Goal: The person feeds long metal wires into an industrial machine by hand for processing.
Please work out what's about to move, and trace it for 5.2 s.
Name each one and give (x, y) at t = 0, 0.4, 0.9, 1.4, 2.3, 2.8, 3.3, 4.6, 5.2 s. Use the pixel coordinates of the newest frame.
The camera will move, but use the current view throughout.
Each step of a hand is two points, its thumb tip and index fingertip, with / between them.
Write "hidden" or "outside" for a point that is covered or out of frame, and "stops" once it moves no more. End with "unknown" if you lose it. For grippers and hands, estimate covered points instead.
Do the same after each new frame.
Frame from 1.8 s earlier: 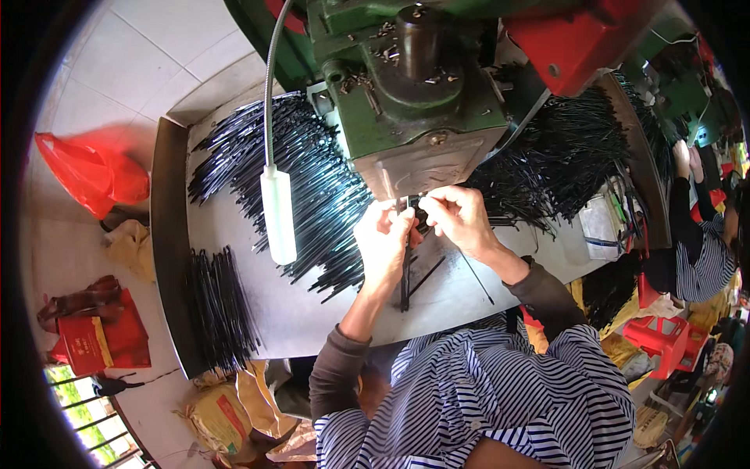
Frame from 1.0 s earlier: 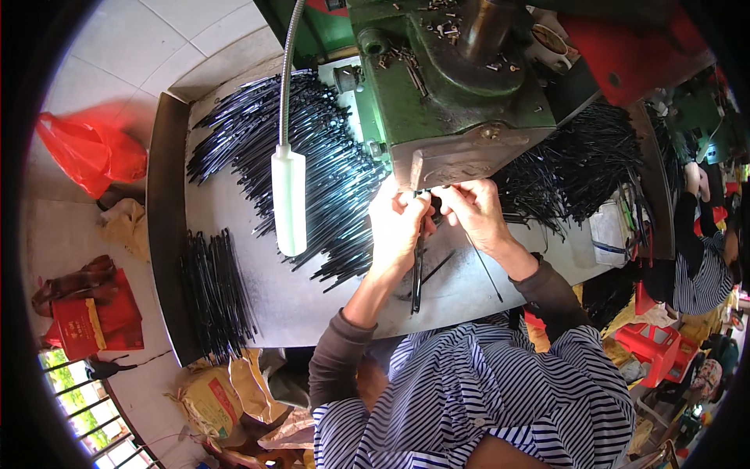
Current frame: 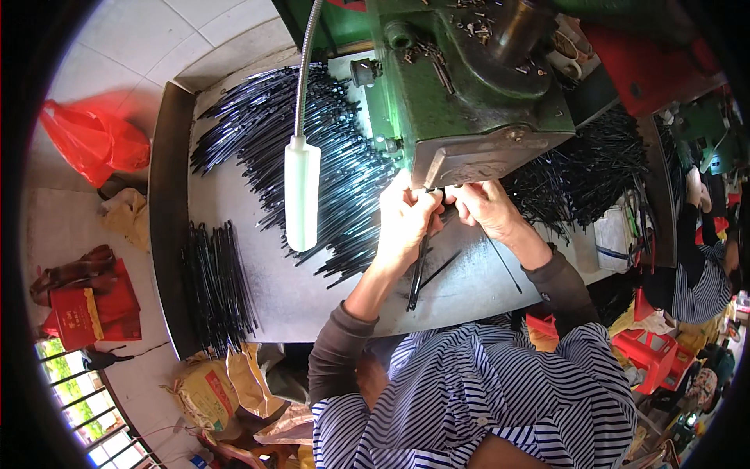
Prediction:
folded black metal rib: (420, 258) (436, 258) (446, 253) (446, 251) (436, 252) (265, 268) (242, 252) stops
thin black wire: (498, 254) (463, 276) (477, 265) (476, 263) (463, 278) hidden hidden hidden hidden
short black metal strut: (439, 271) (439, 271) (439, 271) (439, 271) (439, 271) (439, 271) (442, 264) (427, 198) (428, 201)
left hand: (438, 193)/(435, 183) (442, 195)/(428, 191) (445, 190)/(432, 180) (442, 187)/(431, 178) (440, 186)/(441, 195) (266, 240)/(249, 226) (431, 277)/(433, 271) (410, 210)/(417, 193) (412, 214)/(421, 193)
right hand: (452, 180)/(448, 194) (447, 218)/(452, 244) (452, 203)/(457, 229) (451, 204)/(455, 228) (455, 249)/(458, 273) (553, 165)/(556, 163) (532, 185)/(533, 181) (440, 214)/(436, 207) (442, 207)/(437, 205)

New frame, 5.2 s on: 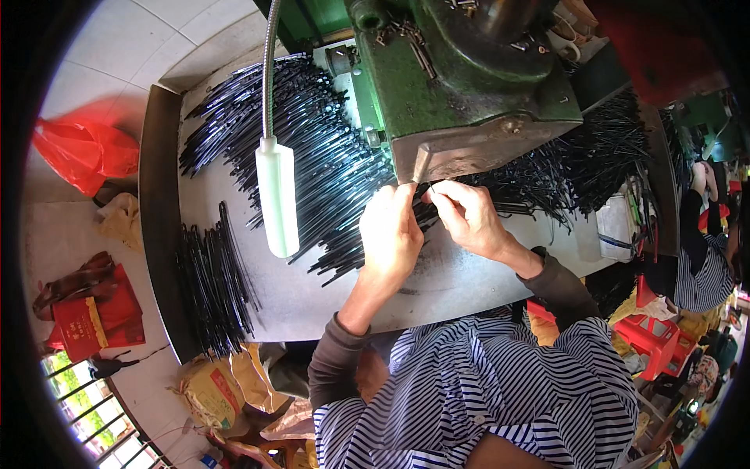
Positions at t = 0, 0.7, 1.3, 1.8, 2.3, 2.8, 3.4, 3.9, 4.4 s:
short black metal strut: (422, 192) (430, 222) (437, 250) (447, 244) (450, 221) (453, 197) (461, 190) (458, 190) (445, 214)
folded black metal rib: hidden hidden hidden hidden hidden (416, 191) (427, 187) (429, 188) (407, 212)
left hand: (406, 206)/(414, 184) (411, 201)/(421, 183) (355, 171)/(358, 164) (382, 180)/(388, 167) (397, 194)/(399, 180) (410, 186)/(409, 179) (416, 188)/(423, 176) (417, 191)/(419, 184) (398, 226)/(401, 228)
right hand: (437, 197)/(432, 195) (444, 178)/(446, 193) (434, 244)/(429, 248) (449, 235)/(436, 230) (469, 250)/(473, 251) (440, 209)/(439, 203) (447, 197)/(443, 193) (445, 196)/(442, 195) (449, 199)/(436, 207)

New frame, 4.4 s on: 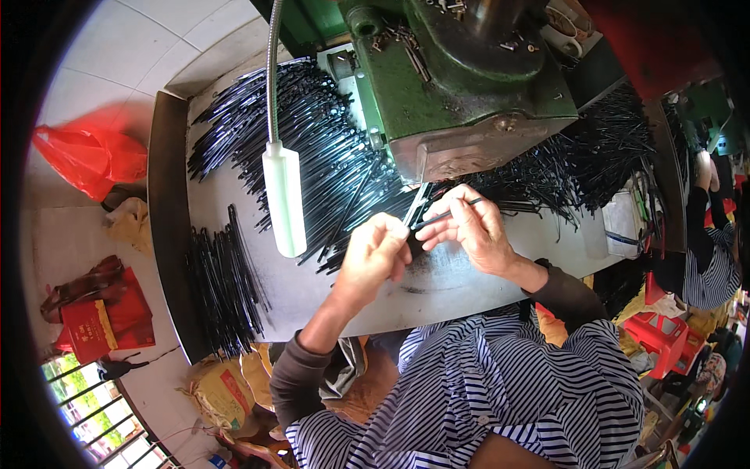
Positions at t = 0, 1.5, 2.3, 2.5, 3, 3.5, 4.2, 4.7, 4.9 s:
folded black metal rib: (414, 211) (431, 182) (440, 179) (446, 184) (516, 233) (455, 264) (425, 254) (425, 256) (428, 250)
left hand: (405, 226)/(407, 228) (384, 173)/(393, 171) (384, 171)/(392, 166) (373, 176)/(382, 174) (444, 203)/(454, 204) (415, 205)/(421, 210) (430, 192)/(427, 191) (434, 191)/(430, 195) (438, 183)/(438, 188)
right hand: (454, 198)/(442, 206) (499, 156)/(482, 162) (499, 159)/(485, 166) (489, 163)/(472, 163) (623, 154)/(621, 145) (455, 213)/(460, 209) (444, 184)/(439, 185) (442, 184)/(434, 184) (449, 176)/(442, 180)

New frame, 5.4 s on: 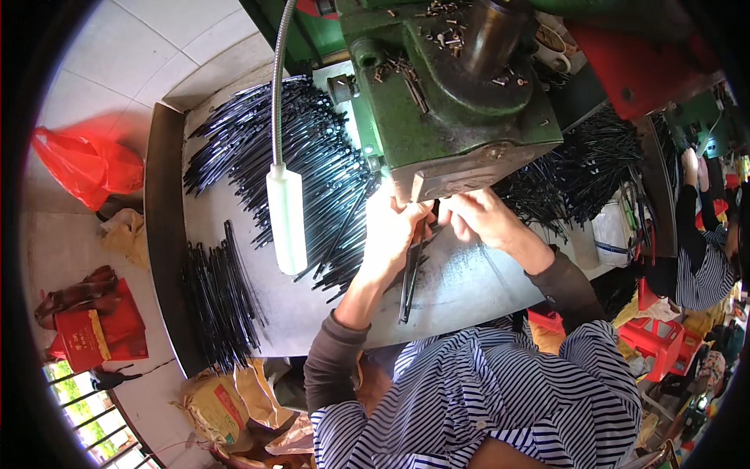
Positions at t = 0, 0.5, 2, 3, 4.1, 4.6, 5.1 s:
folded black metal rib: (411, 270) (432, 260) (237, 268) stops
thin black wire: (487, 263) (472, 274) hidden hidden hidden hidden hidden
left hand: (429, 201)/(424, 194) (435, 192)/(427, 179) (322, 276)/(311, 265) (380, 258)/(376, 253) (377, 265)/(383, 255) (363, 275)/(347, 260) (378, 274)/(386, 273)
right hand: (444, 194)/(444, 221) (441, 211)/(445, 248) (454, 231)/(459, 228) (434, 238)/(435, 235) (434, 253)/(443, 251) (434, 257)/(436, 251) (418, 274)/(415, 265)

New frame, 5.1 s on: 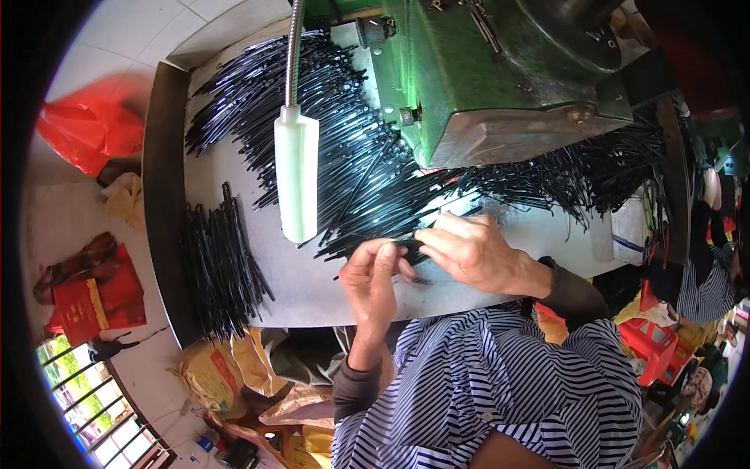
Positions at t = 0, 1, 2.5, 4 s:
short black metal strut: (404, 240) (447, 263) hidden hidden
left hand: (389, 246)/(397, 245) (448, 264)/(438, 252) (393, 269)/(395, 261) (435, 177)/(441, 167)
right hand: (432, 249)/(430, 239) (450, 248)/(445, 251) (457, 227)/(452, 214) (460, 171)/(451, 171)

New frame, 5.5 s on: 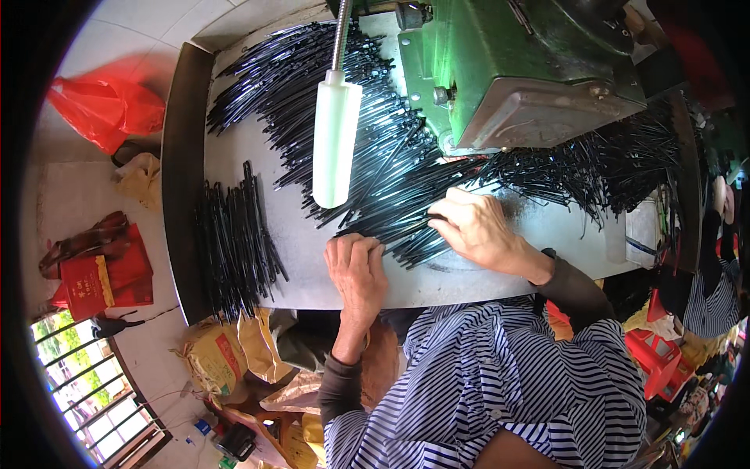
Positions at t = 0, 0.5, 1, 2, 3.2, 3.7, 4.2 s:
short black metal strut: (431, 217) (547, 198) outside hidden hidden hidden hidden
short black metal strut: hidden hidden hidden (515, 258) (502, 211) (490, 187) (494, 187)
left hand: (375, 247)/(374, 244) (372, 248)/(358, 236) (358, 246)/(349, 237) (459, 247)/(455, 251) (415, 158)/(419, 146) (438, 173)/(444, 150) (438, 175)/(446, 155)
right hand: (437, 220)/(437, 210) (538, 203)/(540, 201) outside/(628, 2) (513, 259)/(526, 209) (485, 202)/(483, 204) (472, 174)/(471, 175) (477, 172)/(473, 171)

